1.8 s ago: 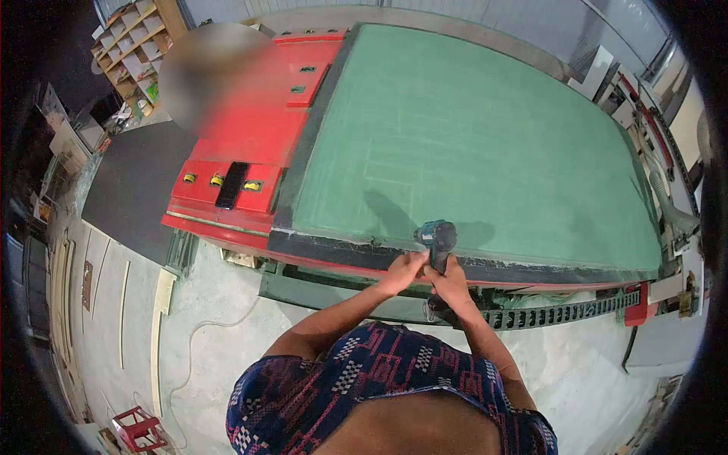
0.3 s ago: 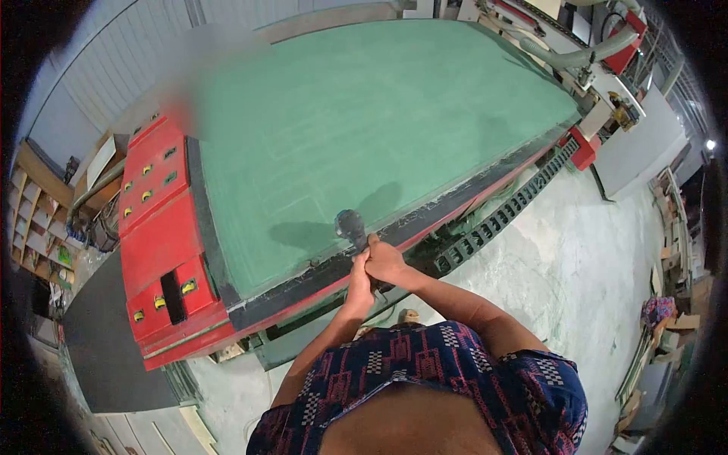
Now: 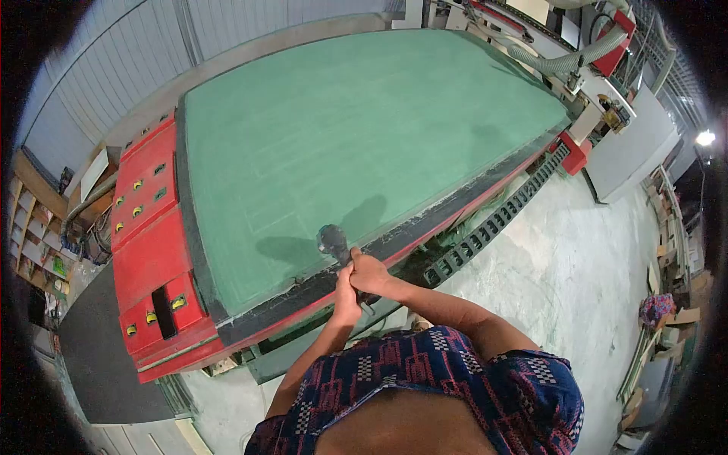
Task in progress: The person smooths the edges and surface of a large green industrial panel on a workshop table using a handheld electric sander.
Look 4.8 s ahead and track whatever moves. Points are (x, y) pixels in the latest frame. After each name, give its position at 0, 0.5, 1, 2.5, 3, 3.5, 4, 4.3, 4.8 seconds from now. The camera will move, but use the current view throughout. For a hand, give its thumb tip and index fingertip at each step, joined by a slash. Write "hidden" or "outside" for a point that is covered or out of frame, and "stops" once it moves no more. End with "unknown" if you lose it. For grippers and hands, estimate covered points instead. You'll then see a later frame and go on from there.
teal and black cordless power tool: (340, 254) (395, 224) (459, 189) (470, 182) (507, 158) stops
left hand: (346, 264)/(359, 260) (407, 234)/(412, 236) (468, 198)/(471, 202) (428, 219)/(409, 202) stops
right hand: (347, 271)/(356, 259) (404, 239)/(407, 232) (462, 203)/(467, 200) (469, 192)/(472, 193) (503, 165)/(503, 166) (498, 168)/(499, 168) stops

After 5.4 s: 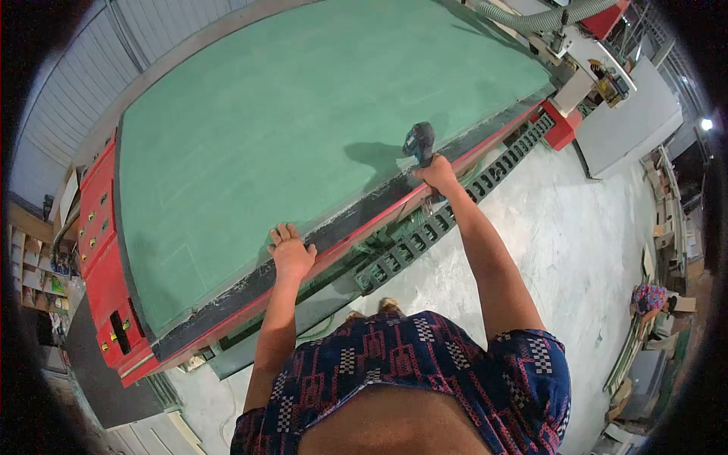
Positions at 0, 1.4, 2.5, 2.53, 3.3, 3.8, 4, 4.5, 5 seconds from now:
teal and black cordless power tool: (424, 152) (474, 124) (482, 127) (481, 127) (482, 127) (485, 125) (486, 124) (510, 111) (515, 109)
left hand: (311, 248)/(287, 226) (377, 202)/(341, 197) (377, 202)/(340, 197) (377, 202)/(340, 197) (379, 200)/(341, 190) stops
right hand: (415, 173)/(425, 166) (472, 138)/(475, 133) (478, 141)/(484, 134) (478, 140)/(484, 135) (479, 139)/(484, 135) (483, 138)/(487, 134) (483, 136)/(488, 133) (503, 117)/(506, 117) (507, 115)/(511, 117)

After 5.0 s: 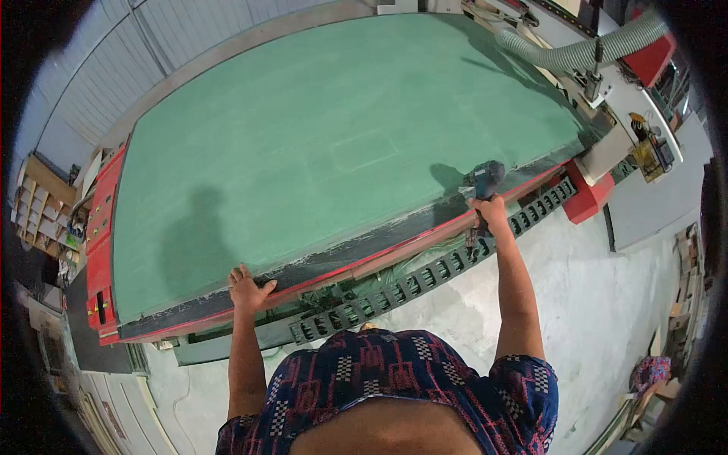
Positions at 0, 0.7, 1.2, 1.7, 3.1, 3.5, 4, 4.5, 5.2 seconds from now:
teal and black cordless power tool: (486, 191) (476, 178) (473, 179) (473, 177) (472, 172) (477, 169) (485, 171) (482, 172) (530, 161)
left hand: (275, 284)/(239, 265) (275, 285)/(239, 266) (277, 283)/(240, 265) (277, 283)/(238, 265) (299, 273)/(277, 258) (453, 256)/(450, 261) (505, 190)/(500, 195) (498, 182)/(496, 183) (543, 172)/(538, 175)
right hand: (472, 198)/(478, 201) (462, 190)/(472, 190) (459, 193)/(471, 191) (461, 191)/(470, 193) (467, 192)/(471, 192) (476, 191)/(481, 192) (482, 194)/(485, 186) (481, 190)/(490, 183) (524, 171)/(531, 173)

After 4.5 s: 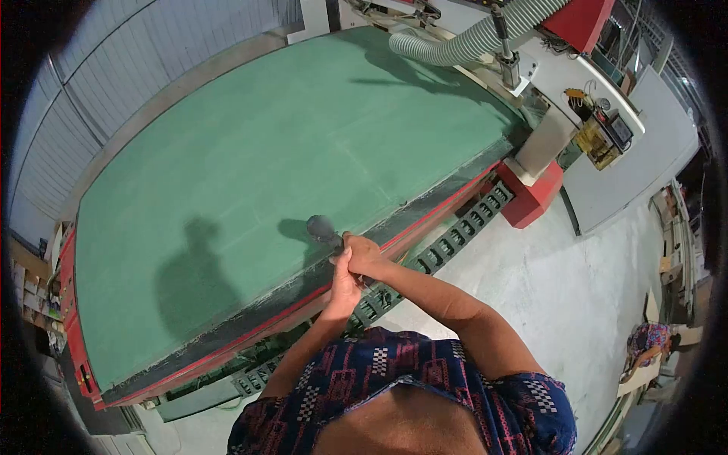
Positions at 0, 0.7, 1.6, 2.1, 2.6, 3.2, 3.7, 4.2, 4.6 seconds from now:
teal and black cordless power tool: (331, 238) (405, 203) (417, 197) (422, 197) (469, 161) (481, 157) (485, 155) (504, 133) (507, 129)
left hand: (346, 249)/(356, 244) (421, 215)/(421, 216) (403, 220)/(386, 203) (401, 234)/(378, 210) stops
right hand: (331, 260)/(349, 245) (396, 218)/(412, 215) (414, 215)/(429, 205) (419, 214)/(431, 205) (460, 169)/(466, 172) (474, 165)/(480, 168) (479, 161)/(484, 164) (497, 138)/(500, 138) (501, 134)/(505, 136)

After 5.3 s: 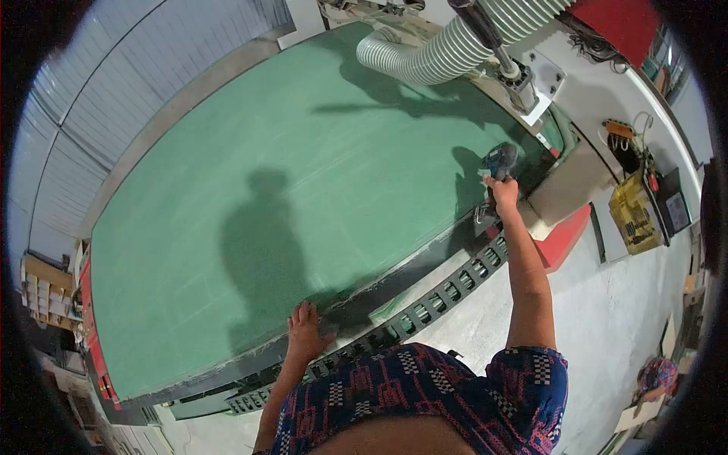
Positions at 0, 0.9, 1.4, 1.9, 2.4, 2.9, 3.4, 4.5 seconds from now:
teal and black cordless power tool: (499, 171) (468, 156) (468, 155) (449, 168) (423, 186) (426, 190) (423, 192) (375, 220)
right hand: (486, 177)/(492, 180) (456, 159)/(465, 164) (455, 160)/(464, 164) (437, 174)/(444, 174) (412, 197)/(422, 197) (414, 201)/(424, 201) (412, 203)/(421, 201) (363, 235)/(374, 233)

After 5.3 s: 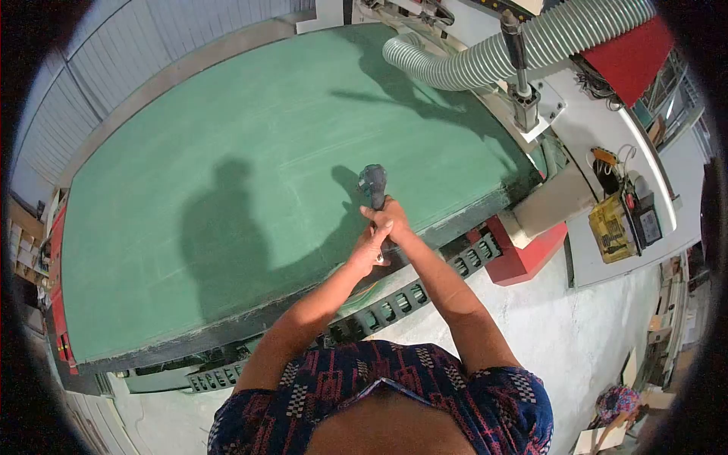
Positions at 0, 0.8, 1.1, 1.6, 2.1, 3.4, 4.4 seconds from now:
teal and black cordless power tool: (377, 196) (362, 202) (326, 215) (313, 221) (313, 220) (255, 246) (254, 247)
left hand: (389, 223)/(382, 222) (371, 227)/(369, 224) (331, 232)/(337, 234) (315, 239)/(324, 241) (315, 235)/(328, 236) (258, 264)/(273, 260) (255, 265)/(269, 263)
right hand: (364, 210)/(381, 209) (350, 216)/(366, 216) (314, 230)/(335, 229) (303, 235)/(320, 235) (302, 235)/(323, 231) (248, 260)/(268, 258) (246, 261)/(263, 259)

